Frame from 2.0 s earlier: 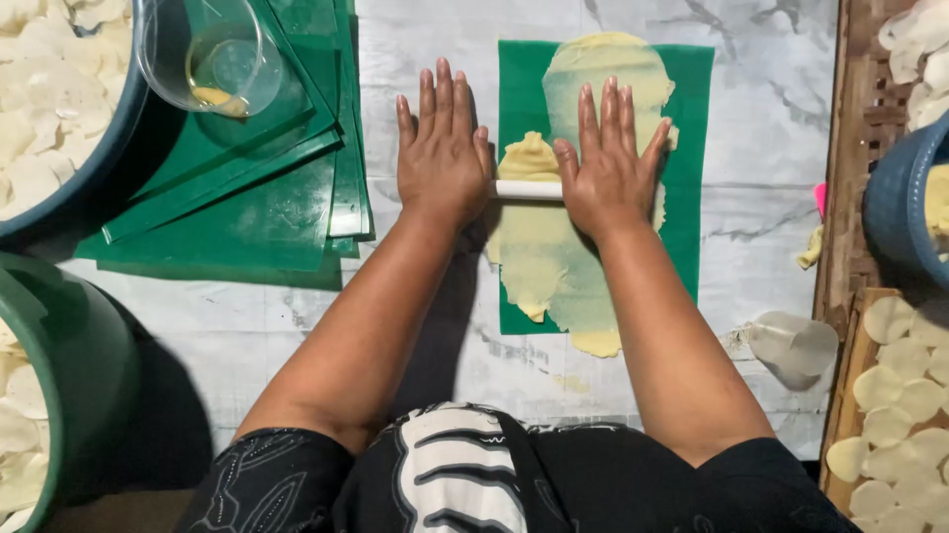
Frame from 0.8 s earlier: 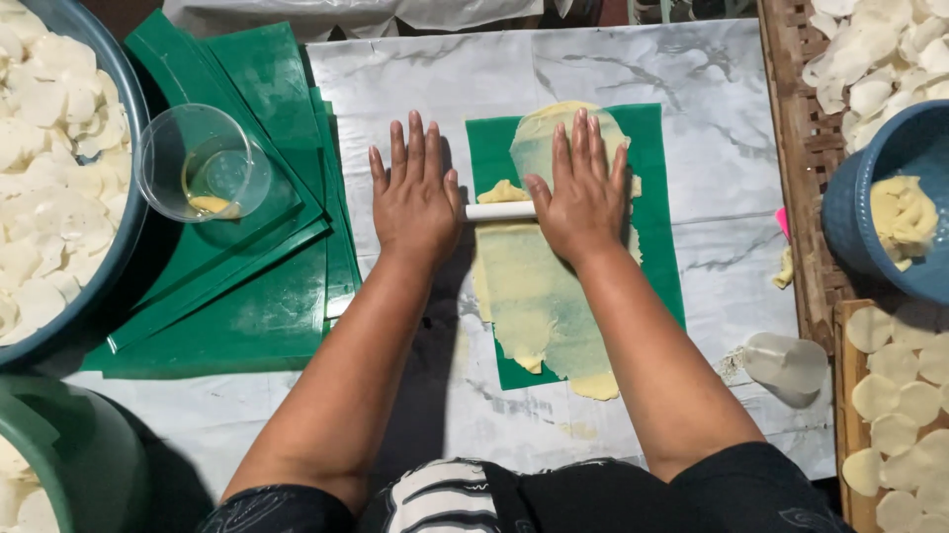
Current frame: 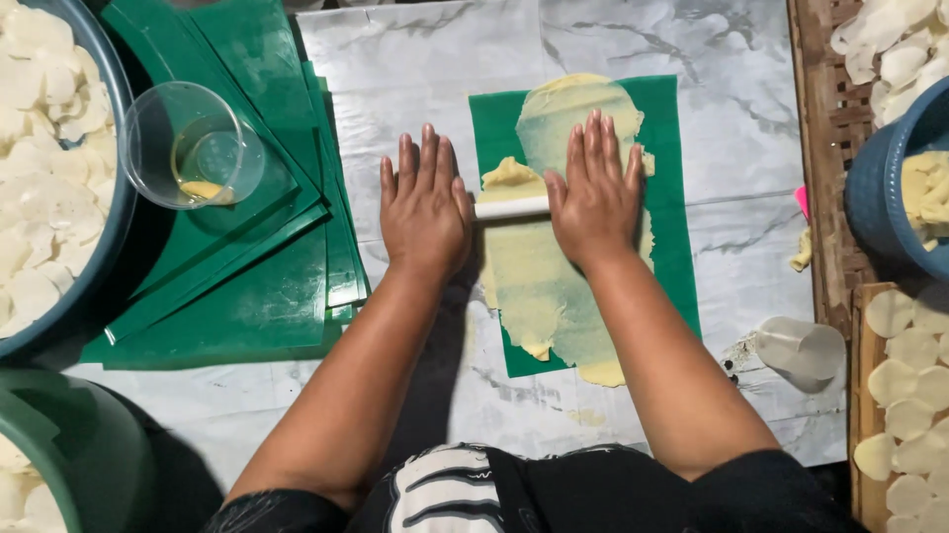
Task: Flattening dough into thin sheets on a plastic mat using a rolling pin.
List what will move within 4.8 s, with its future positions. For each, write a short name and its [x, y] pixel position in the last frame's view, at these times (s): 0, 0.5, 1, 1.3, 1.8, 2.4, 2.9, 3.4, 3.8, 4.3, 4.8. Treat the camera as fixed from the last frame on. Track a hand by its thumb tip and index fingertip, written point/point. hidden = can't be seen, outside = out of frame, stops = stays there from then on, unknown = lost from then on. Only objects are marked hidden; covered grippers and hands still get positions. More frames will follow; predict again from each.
white rolling pin: [513, 209] [518, 235] [507, 184] [511, 233] [521, 246] [533, 303] [533, 306] [558, 360] [546, 283] [508, 150] [510, 167]
left hand: [462, 183]/[444, 139] [465, 235]/[448, 185] [444, 132]/[417, 80] [465, 230]/[443, 183] [471, 177]/[432, 131] [492, 307]/[472, 258] [480, 270]/[452, 217] [504, 383]/[492, 342] [478, 290]/[485, 275] [452, 158]/[469, 140] [474, 174]/[470, 139]
right hand: [544, 173]/[574, 129] [552, 234]/[582, 181] [534, 123]/[570, 66] [546, 219]/[560, 173] [554, 165]/[584, 117] [578, 286]/[583, 243] [571, 261]/[578, 216] [600, 374]/[592, 336] [597, 300]/[592, 269] [546, 141]/[547, 113] [551, 152]/[556, 117]

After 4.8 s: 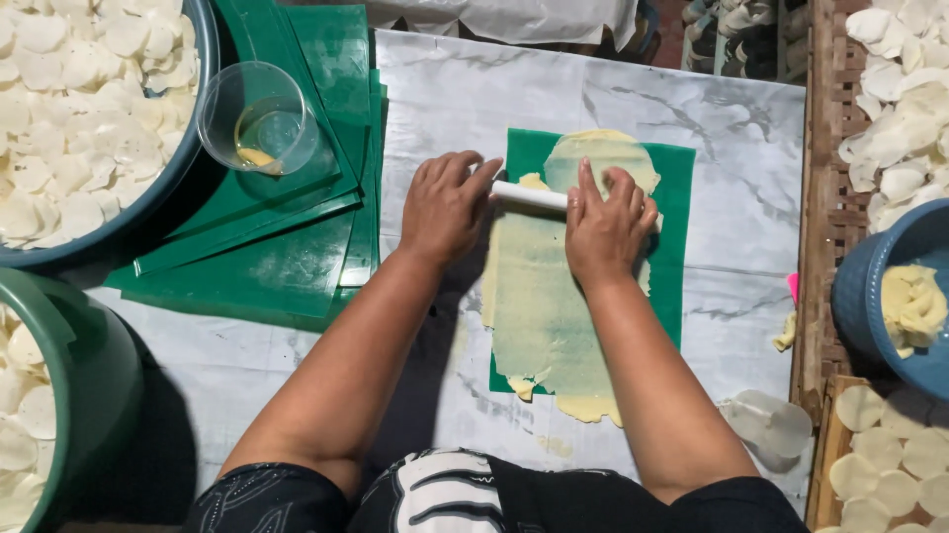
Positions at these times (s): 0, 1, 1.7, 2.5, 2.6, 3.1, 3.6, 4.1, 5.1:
white rolling pin: [531, 197] [527, 212] [530, 171] [535, 162] [535, 157] [530, 169] [527, 167] [526, 155] [532, 181]
left hand: [497, 196]/[501, 164] [487, 204]/[478, 157] [487, 118]/[471, 68] [492, 89]/[472, 42] [492, 67]/[472, 19] [486, 117]/[470, 67] [484, 127]/[471, 83] [487, 114]/[469, 68] [483, 177]/[493, 165]
right hand: [571, 191]/[581, 162] [558, 217]/[587, 174] [560, 112]/[588, 77] [570, 106]/[586, 72] [569, 85]/[583, 62] [569, 132]/[585, 97] [559, 138]/[580, 99] [555, 123]/[581, 81] [566, 153]/[586, 164]

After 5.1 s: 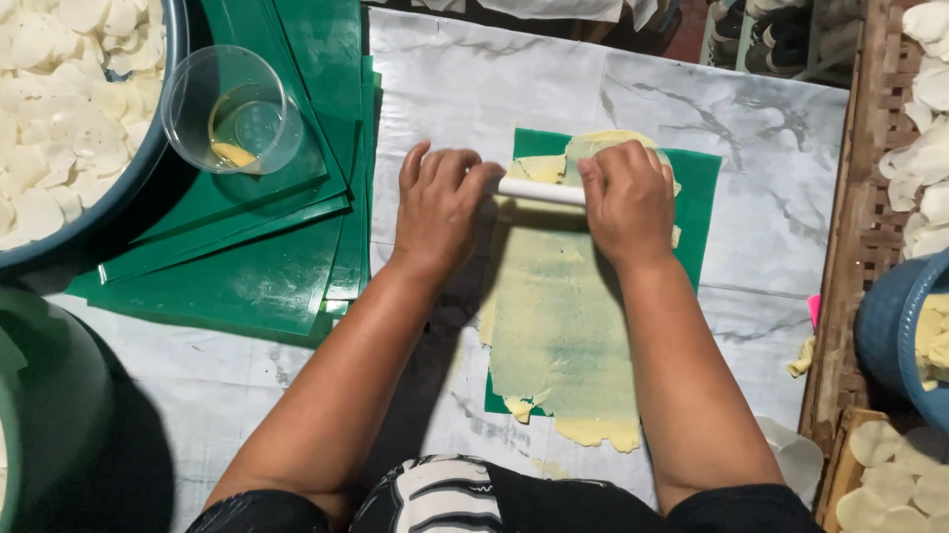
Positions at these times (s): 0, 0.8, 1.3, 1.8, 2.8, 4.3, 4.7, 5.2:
white rolling pin: [540, 191] [535, 167] [538, 184] [536, 171] [531, 172] [535, 201] [525, 263] [526, 275]
left hand: [486, 185]/[498, 173] [497, 163]/[488, 115] [494, 202]/[490, 151] [496, 145]/[481, 104] [489, 145]/[479, 98] [487, 138]/[471, 77] [472, 257]/[458, 204] [479, 215]/[464, 157]
right hand: [579, 162]/[600, 174] [574, 156]/[603, 115] [570, 198]/[589, 152] [579, 149]/[600, 104] [562, 165]/[595, 117] [582, 146]/[613, 99] [564, 280]/[595, 233] [573, 237]/[599, 189]

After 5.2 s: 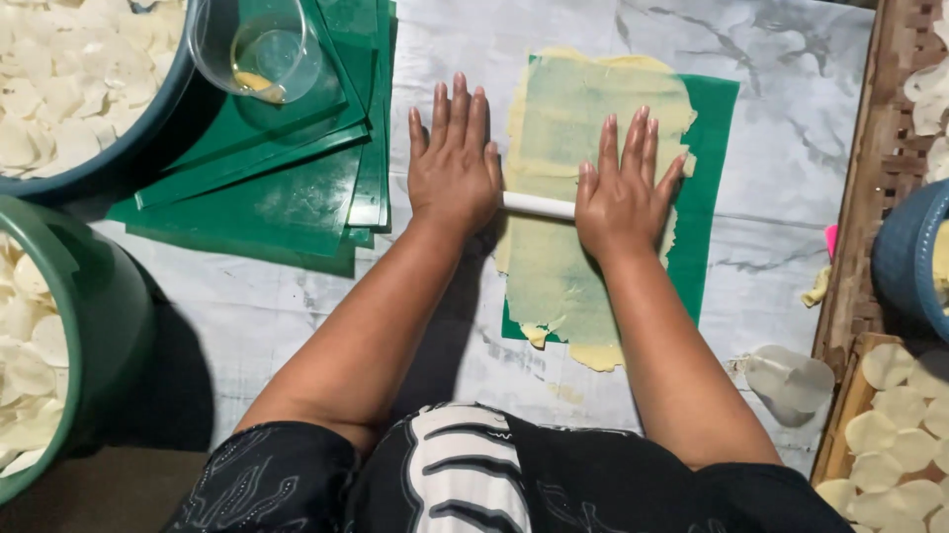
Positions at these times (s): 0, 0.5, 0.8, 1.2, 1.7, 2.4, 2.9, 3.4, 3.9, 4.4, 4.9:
white rolling pin: [540, 206] [543, 239] [533, 265] [540, 282] [533, 310] [528, 358] [504, 392] [517, 369] [519, 353] [513, 344] [511, 342]
small yellow dough scrap: [535, 335] [535, 335] [535, 335] [535, 335] [535, 335] [535, 335] [535, 335] [535, 335] [575, 376] [633, 380] [594, 380]
left hand: [493, 145]/[477, 87] [498, 153]/[463, 96] [484, 230]/[473, 177] [488, 205]/[454, 148] [481, 276]/[469, 224] [460, 363]/[474, 326] [426, 384]/[441, 368] [432, 387]/[443, 362] [434, 379]/[444, 353] stops
right hand: [586, 166]/[612, 117] [604, 175]/[637, 130] [585, 243]/[603, 195] [605, 217]/[634, 172] [582, 287]/[593, 243] [571, 381]/[586, 346] [571, 375]/[566, 374] [546, 376]/[615, 346] [572, 377]/[576, 375] [618, 374]/[646, 369] [628, 381]/[631, 377]

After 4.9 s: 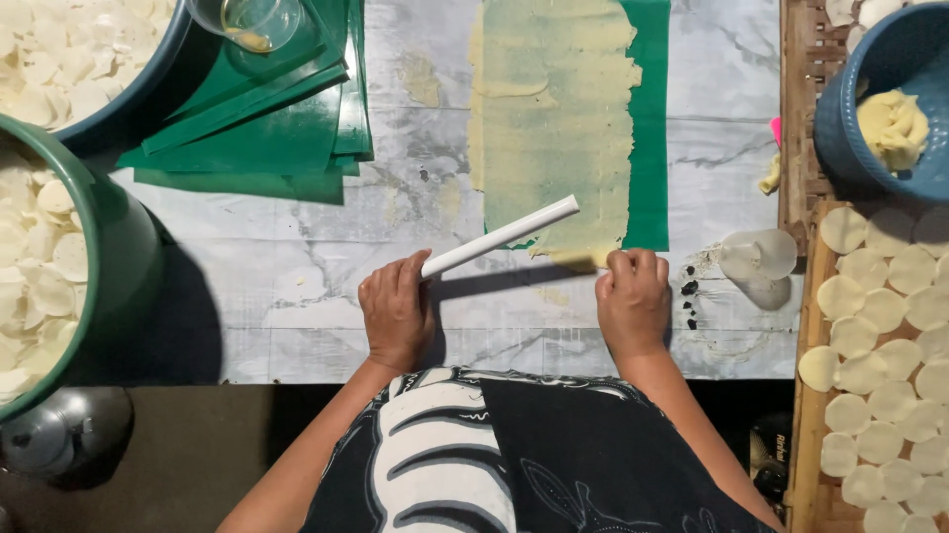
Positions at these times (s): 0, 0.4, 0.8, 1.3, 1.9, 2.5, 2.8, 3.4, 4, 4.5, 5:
white rolling pin: [494, 240] [473, 221] [455, 208] [505, 228] [498, 223] [499, 252] [495, 269] [503, 210] [503, 221] [505, 234] [497, 202]
small yellow dough scrap: [573, 255] [537, 247] [504, 213] [504, 213] [504, 213] [502, 202] [500, 214] [500, 232] [500, 232] [500, 232] hidden
left hand: [426, 284]/[426, 251] [411, 276]/[409, 242] [392, 264]/[390, 230] [463, 233]/[469, 197] [460, 196]/[446, 160] [438, 257]/[453, 238] [433, 270]/[447, 254] [458, 193]/[449, 157] [465, 223]/[453, 180] [465, 239]/[456, 194] [454, 165]/[435, 125]
right hand: [610, 277]/[611, 269] [554, 252]/[552, 244] [538, 221]/[531, 206] [528, 231]/[549, 187] [523, 204]/[549, 165] [521, 203]/[513, 191] [512, 232]/[521, 228] [544, 197]/[560, 158] [542, 214]/[554, 172] [540, 232]/[555, 187] [526, 167]/[544, 128]

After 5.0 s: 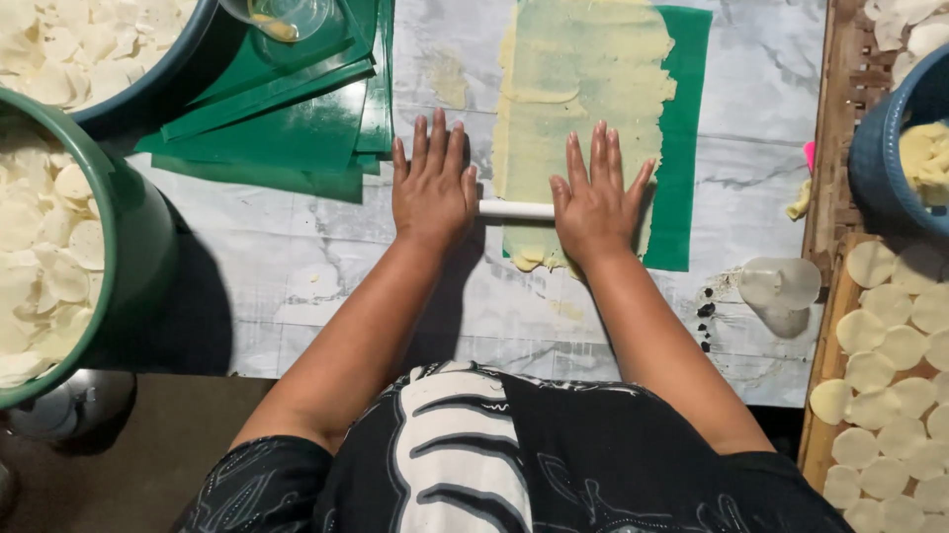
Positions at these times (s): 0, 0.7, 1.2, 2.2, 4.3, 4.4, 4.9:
white rolling pin: [517, 210] [510, 259] [548, 237] [559, 127] [539, 8] [536, 17] [546, 51]
left hand: [476, 170]/[460, 127] [465, 228]/[452, 183] [484, 235]/[496, 207] [498, 106]/[481, 64] unknown
right hand: [550, 177]/[571, 136] [543, 247]/[559, 199] [586, 258]/[589, 225] [569, 134]/[601, 84] outside outside outside

